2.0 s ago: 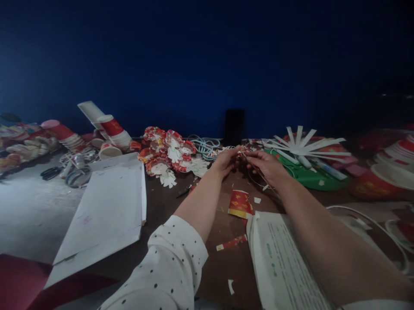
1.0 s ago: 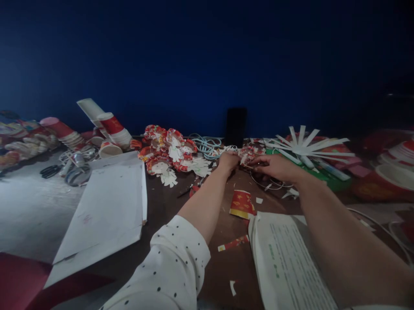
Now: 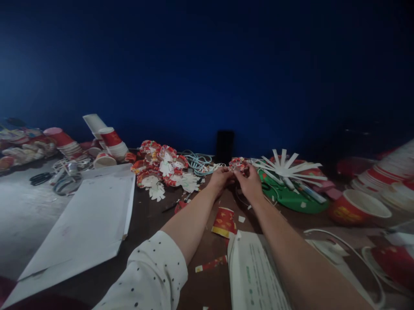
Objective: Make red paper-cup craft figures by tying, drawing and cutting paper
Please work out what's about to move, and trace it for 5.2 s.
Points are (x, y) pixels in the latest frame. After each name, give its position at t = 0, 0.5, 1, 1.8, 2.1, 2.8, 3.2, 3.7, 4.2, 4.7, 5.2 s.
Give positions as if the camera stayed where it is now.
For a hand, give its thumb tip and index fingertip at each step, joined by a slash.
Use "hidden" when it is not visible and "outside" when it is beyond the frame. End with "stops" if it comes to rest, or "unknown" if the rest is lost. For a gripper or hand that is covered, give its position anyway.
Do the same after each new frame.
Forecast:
red and white paper-cup craft piece: (238, 166) (237, 171) (239, 172) (237, 173) (236, 173) (235, 173) (235, 176) stops
right hand: (235, 170)/(242, 161) (240, 176)/(240, 165) (241, 172)/(242, 164) (237, 174)/(237, 167) (238, 175)/(237, 168) (237, 173)/(237, 169) (238, 171)/(238, 172) (236, 175)/(235, 171) (235, 175)/(236, 172) stops

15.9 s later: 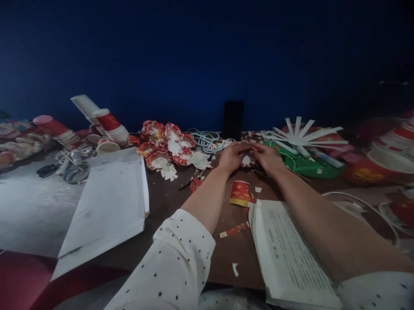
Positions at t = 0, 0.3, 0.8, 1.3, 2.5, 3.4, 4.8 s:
red and white paper-cup craft piece: (247, 156) (248, 154) (247, 155) (247, 155) (250, 148) stops
left hand: (245, 151)/(251, 146) (245, 150)/(249, 140) (244, 150)/(246, 146) (244, 150)/(247, 146) (251, 150)/(245, 140) (250, 153)/(245, 140) (247, 151)/(250, 145)
right hand: (249, 151)/(248, 142) (248, 148)/(248, 143) (247, 150)/(246, 145) (248, 149)/(247, 146) (257, 142)/(257, 138) (257, 145)/(255, 135) (251, 149)/(250, 142)

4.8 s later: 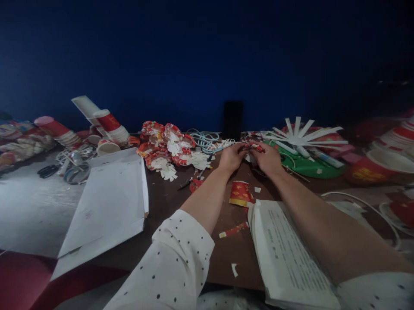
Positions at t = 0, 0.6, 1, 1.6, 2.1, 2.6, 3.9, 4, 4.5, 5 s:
left hand: (247, 151)/(249, 145) (244, 149)/(246, 146) (246, 150)/(249, 139) (246, 150)/(247, 142) (238, 148)/(239, 141) (243, 150)/(243, 144) (245, 147)/(246, 145) (244, 146)/(246, 146) (247, 144)/(243, 144) (243, 145)/(245, 144)

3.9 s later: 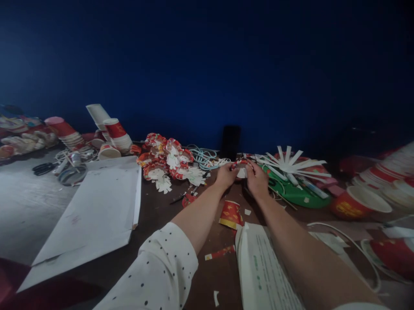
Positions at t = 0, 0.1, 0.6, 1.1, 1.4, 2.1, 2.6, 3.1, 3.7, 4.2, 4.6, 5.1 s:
left hand: (239, 168)/(240, 167) (239, 168)/(240, 167) (241, 166)/(238, 165) (238, 166)/(240, 166) (239, 167)/(240, 166) (229, 161)/(230, 161) (235, 165)/(235, 162) (231, 164)/(231, 162) (235, 166)/(234, 166) (241, 170)/(243, 166) (238, 169)/(240, 168) (237, 168)/(238, 167)
right hand: (248, 165)/(246, 160) (247, 165)/(246, 159) (246, 165)/(245, 160) (244, 166)/(247, 158) (245, 165)/(244, 161) (239, 169)/(245, 159) (245, 167)/(243, 161) (247, 166)/(245, 163) (244, 167)/(244, 167) (244, 171)/(241, 170) (242, 172)/(238, 171) (241, 174)/(237, 173)

